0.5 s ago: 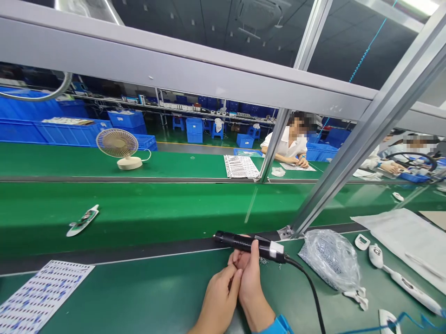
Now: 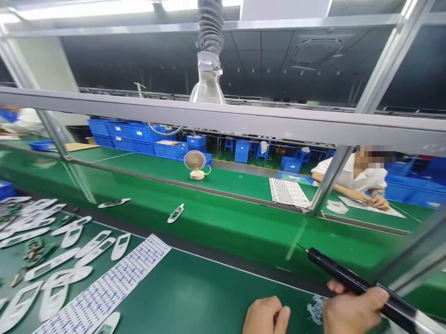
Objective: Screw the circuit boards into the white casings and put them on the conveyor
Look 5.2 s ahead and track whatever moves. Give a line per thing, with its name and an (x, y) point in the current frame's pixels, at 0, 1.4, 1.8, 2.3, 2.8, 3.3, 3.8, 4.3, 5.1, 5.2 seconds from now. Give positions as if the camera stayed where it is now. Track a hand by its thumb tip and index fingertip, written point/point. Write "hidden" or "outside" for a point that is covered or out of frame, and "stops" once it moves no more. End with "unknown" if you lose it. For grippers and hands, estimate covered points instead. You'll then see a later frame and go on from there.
black electric screwdriver: (366, 292) (326, 257) (317, 256) (311, 255) (305, 252) (306, 251) (368, 268) (367, 267) (354, 267) (353, 266)
white casing with circuit board: (176, 213) (263, 276) (268, 282) (264, 283) (264, 284) (266, 282) (285, 244) (281, 220) (305, 228) (305, 228)
left hand: (286, 307)/(279, 324) (261, 275)/(256, 277) (274, 290)/(274, 288) (275, 293)/(273, 287) (276, 294)/(274, 288) (276, 292)/(274, 288) (277, 245)/(273, 242) (273, 217)/(267, 211) (308, 304)/(307, 306) (307, 303)/(306, 306)
right hand: (379, 289)/(362, 292) (305, 247)/(311, 245) (295, 246)/(301, 247) (292, 247)/(296, 249) (285, 246)/(292, 250) (284, 246)/(292, 251) (345, 249)/(350, 257) (344, 249)/(348, 258) (341, 253)/(341, 258) (338, 253)/(339, 257)

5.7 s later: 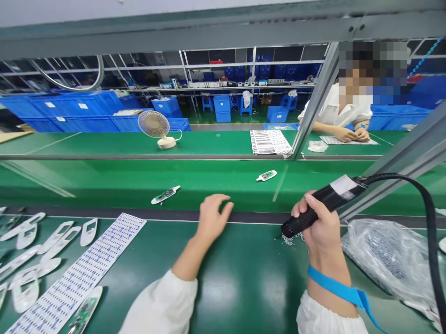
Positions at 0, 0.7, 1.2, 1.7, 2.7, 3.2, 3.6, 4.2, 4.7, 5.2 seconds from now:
black electric screwdriver: (323, 206) (324, 204) (292, 202) (282, 203) (275, 198) (344, 204) (340, 204) (334, 205) (371, 222) (365, 230)
white casing with circuit board: (166, 195) (210, 192) (247, 235) (242, 235) (241, 236) (255, 213) (245, 164) (268, 169) stops
left hand: (230, 203)/(229, 199) (209, 187)/(204, 180) (249, 230)/(247, 226) (253, 236)/(253, 230) (254, 236)/(254, 232) (250, 216)/(249, 211) (241, 166)/(238, 167) (240, 199)/(236, 201) (258, 232)/(254, 240) (260, 233)/(256, 243)
right hand: (308, 195)/(308, 198) (306, 194)/(307, 196) (269, 198)/(273, 198) (259, 199)/(265, 200) (251, 200)/(260, 206) (328, 189)/(329, 195) (324, 188)/(323, 195) (322, 189)/(320, 194) (349, 201)/(351, 210) (349, 208)/(352, 218)

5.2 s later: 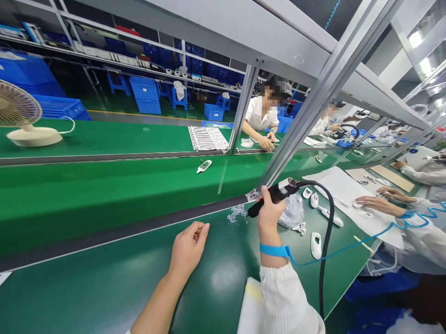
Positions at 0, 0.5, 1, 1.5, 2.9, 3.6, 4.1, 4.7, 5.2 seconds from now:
black electric screwdriver: (272, 197) (253, 202) (249, 200) (266, 190) (262, 191) (218, 222) (217, 220) (216, 219) (212, 218)
left hand: (208, 225)/(205, 236) (208, 229)/(208, 235) (209, 230)/(211, 233) (209, 230)/(211, 230) (218, 230)/(218, 228) (214, 248)/(204, 260) (212, 247)/(204, 258) (208, 246)/(204, 258) (206, 243)/(203, 257)
right hand: (264, 186)/(267, 191) (256, 188)/(254, 195) (250, 189)/(248, 191) (257, 182)/(259, 185) (267, 178)/(258, 181) (208, 212)/(208, 230) (206, 211)/(205, 230) (207, 208)/(204, 228) (206, 207)/(204, 226)

